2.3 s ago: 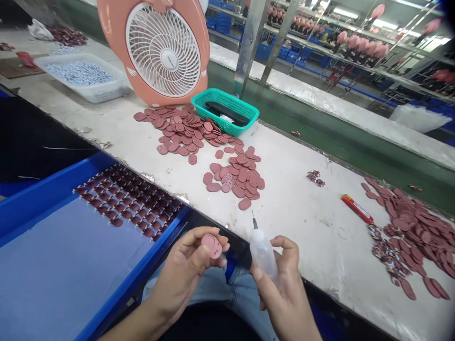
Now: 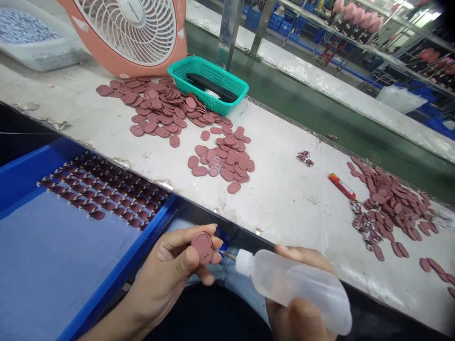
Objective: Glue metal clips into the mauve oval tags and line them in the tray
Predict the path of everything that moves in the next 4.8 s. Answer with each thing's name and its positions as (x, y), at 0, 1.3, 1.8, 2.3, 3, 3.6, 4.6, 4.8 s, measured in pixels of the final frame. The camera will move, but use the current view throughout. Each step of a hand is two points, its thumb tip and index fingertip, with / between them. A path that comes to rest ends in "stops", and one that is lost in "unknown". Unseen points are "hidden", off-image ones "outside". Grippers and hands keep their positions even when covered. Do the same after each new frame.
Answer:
clear glue bottle with needle tip: (295, 286) (278, 203) stops
mauve oval tag: (203, 248) hidden hidden (232, 246) (232, 274) (229, 273) (224, 289) (219, 289)
small metal clip: (333, 137) (398, 130) (424, 128) hidden hidden hidden hidden hidden
right hand: (301, 303)/(285, 255) (398, 110)/(399, 109) (454, 110)/(426, 117) (312, 246)/(315, 232) (246, 282)/(244, 272) (244, 292)/(237, 286) (245, 303)/(235, 299) (245, 304)/(232, 301)

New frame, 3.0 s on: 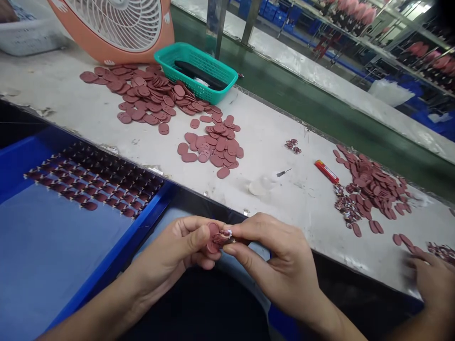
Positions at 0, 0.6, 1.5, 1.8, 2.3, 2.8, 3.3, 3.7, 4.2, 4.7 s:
mauve oval tag: (213, 238) (211, 238) (205, 248) (202, 248) (198, 242) (197, 237) (192, 237) (183, 233) (162, 202) (119, 198)
small metal clip: hidden hidden hidden hidden (155, 235) (159, 234) (149, 238) (139, 241) (101, 214) (83, 202)
left hand: (216, 226)/(222, 243) (215, 226)/(222, 241) (212, 244)/(217, 241) (210, 244)/(215, 239) (205, 232)/(217, 242) (202, 225)/(214, 240) (200, 222)/(208, 238) (184, 215)/(212, 229) (179, 217)/(173, 217) (125, 203)/(121, 209)
right hand: (226, 246)/(223, 236) (224, 253)/(215, 245) (225, 263)/(214, 257) (225, 265)/(211, 258) (212, 269)/(209, 228) (213, 247)/(204, 236) (208, 245)/(198, 238) (209, 237)/(193, 229) (181, 217)/(168, 208) (169, 237)/(158, 238)

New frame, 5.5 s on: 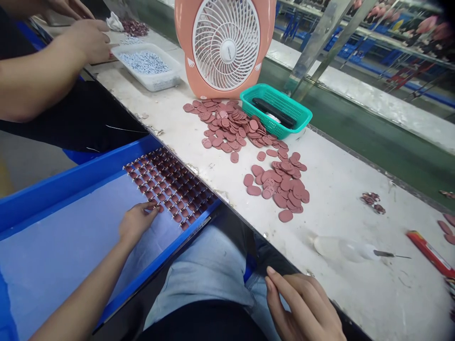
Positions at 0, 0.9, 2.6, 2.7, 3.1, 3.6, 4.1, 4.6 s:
clear glue bottle with needle tip: (343, 250) (361, 259) hidden outside outside outside outside outside
mauve oval tag: (159, 208) (178, 213) stops
mauve oval tag: (286, 216) (284, 232) (282, 280) (281, 280) (283, 282) (283, 281) (279, 278) (275, 276)
left hand: (159, 211)/(155, 207) (275, 245)/(297, 247) (293, 286)/(284, 263) (293, 288)/(284, 263) (294, 292)/(285, 266) (297, 291)/(286, 265) (289, 285)/(282, 261) (284, 279)/(279, 258)
right hand: (274, 274)/(271, 275) (337, 254)/(338, 242) unknown

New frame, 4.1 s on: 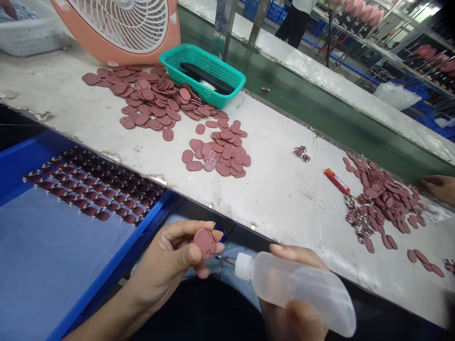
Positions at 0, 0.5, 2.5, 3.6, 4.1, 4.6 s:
clear glue bottle with needle tip: (296, 288) (288, 286) (268, 147) stops
bunch of metal clips: (301, 153) (301, 153) (288, 153) (276, 201) stops
small metal clip: hidden hidden hidden hidden (267, 186) (267, 223)
small metal clip: hidden hidden hidden (306, 138) (283, 171) (283, 171)
right hand: (296, 310)/(275, 254) (289, 309)/(270, 254) (282, 156)/(282, 147) (307, 138)/(310, 135) (261, 191)/(264, 186) (268, 227)/(253, 216)

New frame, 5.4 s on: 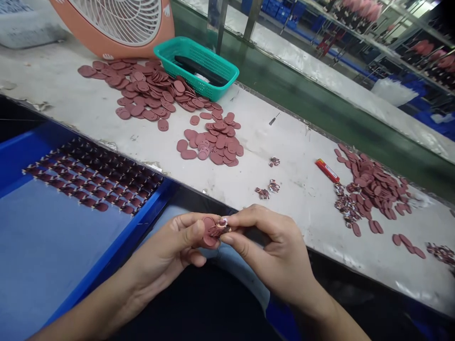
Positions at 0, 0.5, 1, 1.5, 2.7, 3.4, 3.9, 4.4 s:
mauve oval tag: (210, 232) (206, 227) (205, 228) (207, 246) (207, 236) (198, 235) (197, 228) (204, 193)
small metal clip: (220, 225) (215, 225) (211, 227) (210, 256) (209, 239) (200, 237) (201, 230) (188, 201)
left hand: (211, 219)/(217, 228) (208, 215)/(216, 220) (206, 218)/(213, 222) (208, 239)/(214, 236) (208, 225)/(216, 229) (202, 227)/(205, 234) (192, 214)/(207, 218) (201, 204)/(191, 205)
right hand: (222, 235)/(222, 227) (217, 234)/(218, 231) (215, 234)/(214, 232) (221, 260)/(205, 260) (216, 241)/(210, 235) (207, 241)/(200, 239) (208, 233)/(202, 228) (197, 212)/(190, 204)

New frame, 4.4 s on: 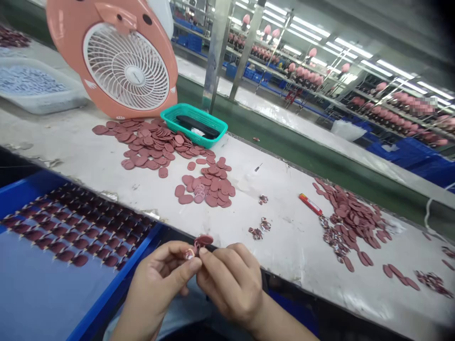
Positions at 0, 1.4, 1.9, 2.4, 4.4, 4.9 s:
clear glue bottle with needle tip: (249, 182) (249, 182) (249, 182) (248, 176) hidden (263, 312)
mauve oval tag: (204, 242) (87, 271) (92, 267) stops
mauve oval tag: (186, 199) (186, 199) (186, 199) (187, 208) (191, 280) (192, 280)
small metal clip: (191, 253) (71, 277) hidden hidden hidden hidden
small metal clip: (256, 139) (279, 155) (278, 186) stops
left hand: (203, 255)/(191, 256) (89, 266)/(84, 271) (84, 255)/(79, 253) (190, 231)/(192, 210) (186, 281)/(202, 267) (189, 283)/(202, 267)
right hand: (198, 264)/(193, 257) (274, 153)/(276, 153) (273, 188)/(275, 178) (240, 178)/(243, 176) unknown

